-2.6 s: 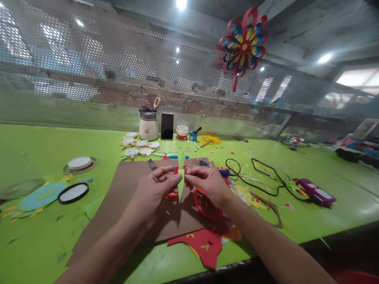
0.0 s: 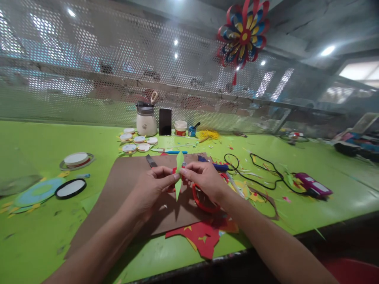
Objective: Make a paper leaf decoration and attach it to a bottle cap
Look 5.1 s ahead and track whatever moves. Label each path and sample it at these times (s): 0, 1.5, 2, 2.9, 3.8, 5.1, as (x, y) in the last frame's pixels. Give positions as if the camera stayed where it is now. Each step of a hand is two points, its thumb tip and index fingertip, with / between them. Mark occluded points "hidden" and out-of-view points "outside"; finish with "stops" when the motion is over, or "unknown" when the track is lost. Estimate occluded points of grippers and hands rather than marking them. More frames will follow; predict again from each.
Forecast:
tapered green paper piece: (178, 186) (180, 183) (183, 182) (183, 197) (181, 197) (176, 188)
green paper leaf with red trim: (180, 163) (178, 160) (180, 160) (184, 173) (181, 173) (170, 168)
left hand: (184, 174)/(177, 177) (179, 170)/(177, 176) (184, 174)/(182, 178) (188, 188)/(184, 187) (184, 186)/(179, 184) (174, 176)/(169, 181)

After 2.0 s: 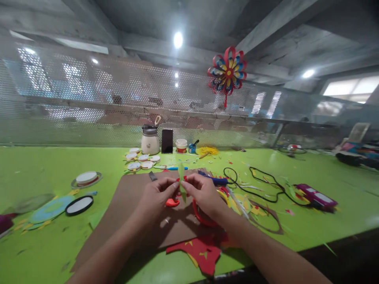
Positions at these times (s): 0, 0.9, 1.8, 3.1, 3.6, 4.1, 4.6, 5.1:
tapered green paper piece: (184, 192) (184, 207) (183, 209) (178, 200) (181, 199) (190, 233) (179, 237) (178, 226)
green paper leaf with red trim: (181, 173) (185, 184) (182, 185) (173, 183) (175, 181) (194, 205) (181, 211) (170, 206)
small blue paint jar: (192, 148) (192, 148) (192, 148) hidden (192, 151) (181, 183) stops
black marker with blue tip: (195, 143) (195, 143) (195, 143) hidden (198, 145) (189, 174) (190, 177) (192, 173)
left hand: (185, 184)/(183, 189) (187, 196)/(184, 196) (185, 197)/(180, 196) (176, 189)/(172, 194) (177, 186)/(175, 191) (193, 218)/(188, 222) (180, 224)/(177, 216) (176, 226)/(170, 232)

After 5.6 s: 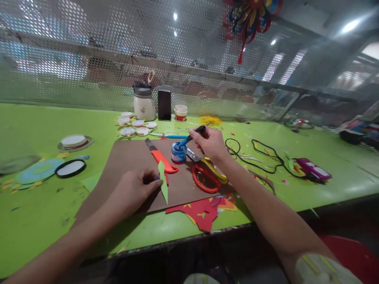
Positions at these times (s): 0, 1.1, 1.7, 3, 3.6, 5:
tapered green paper piece: (165, 190) (172, 200) (174, 199) (172, 204) stops
green paper leaf with red trim: (162, 170) (174, 180) (169, 181) (167, 185) stops
black marker with blue tip: (191, 136) (203, 136) (198, 146) (174, 165) stops
left hand: (162, 180)/(157, 186) (173, 191)/(171, 192) (169, 203)/(173, 193) (168, 210)/(172, 198) (169, 205)/(171, 197) (169, 207)/(172, 198)
right hand: (189, 131)/(191, 136) (209, 124)/(206, 134) (199, 135)/(199, 144) (182, 167)/(180, 166) stops

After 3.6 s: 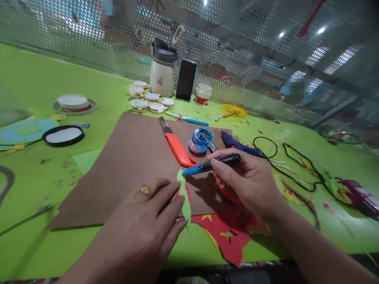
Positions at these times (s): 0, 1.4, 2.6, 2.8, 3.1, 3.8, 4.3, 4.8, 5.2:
black marker with blue tip: (211, 164) (211, 165) (215, 163) (212, 166) (210, 168) (209, 169) (208, 173) (210, 172) (208, 175)
left hand: (185, 213)/(186, 199) (185, 215)/(187, 200) (182, 217)/(186, 199) (184, 217)/(186, 201) (184, 218)/(185, 205) (185, 217)/(185, 208) (185, 216)/(185, 206) stops
right hand: (213, 164)/(208, 163) (211, 166)/(207, 165) (217, 161)/(211, 162) (213, 166)/(208, 165) (210, 169)/(205, 166) (209, 172)/(203, 169) (208, 177)/(202, 172) (211, 176)/(205, 171) (207, 180)/(201, 175)

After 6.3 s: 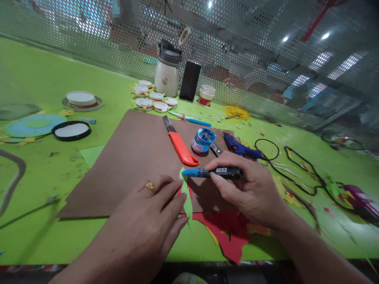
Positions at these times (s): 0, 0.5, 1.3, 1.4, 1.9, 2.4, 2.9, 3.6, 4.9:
black marker with blue tip: (212, 173) (211, 173) (212, 173) (212, 173) (218, 168) (215, 170) (215, 171) (215, 170) (253, 129)
right hand: (212, 178)/(207, 173) (211, 179)/(205, 173) (210, 177)/(205, 173) (210, 178)/(204, 174) (220, 173)/(213, 167) (215, 175)/(210, 170) (214, 177)/(210, 171) (214, 175)/(209, 170) (263, 127)/(255, 128)

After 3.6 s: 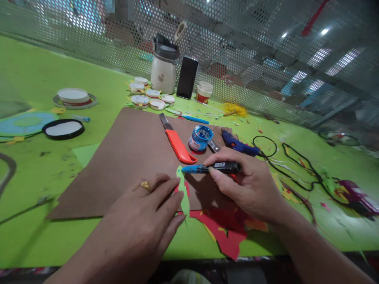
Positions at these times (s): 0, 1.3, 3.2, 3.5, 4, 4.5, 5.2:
tapered green paper piece: (185, 204) (185, 204) (180, 207) (182, 203) (191, 220) (188, 199) (185, 208)
green paper leaf with red trim: (181, 175) (181, 175) (178, 188) (179, 174) (193, 171) (182, 161) (170, 173)
black marker with blue tip: (211, 168) (247, 125) (217, 131) stops
left hand: (184, 209)/(186, 195) (184, 214)/(186, 201) (181, 176)/(184, 153) (183, 174)/(188, 149) (199, 167)/(200, 136) (115, 154)/(110, 167) (125, 152)/(116, 166)
right hand: (210, 173)/(205, 168) (260, 123)/(252, 125) (180, 202)/(187, 199) (192, 187)/(190, 177) (193, 199)/(198, 194) (180, 180)/(187, 178) (170, 193)/(178, 187)

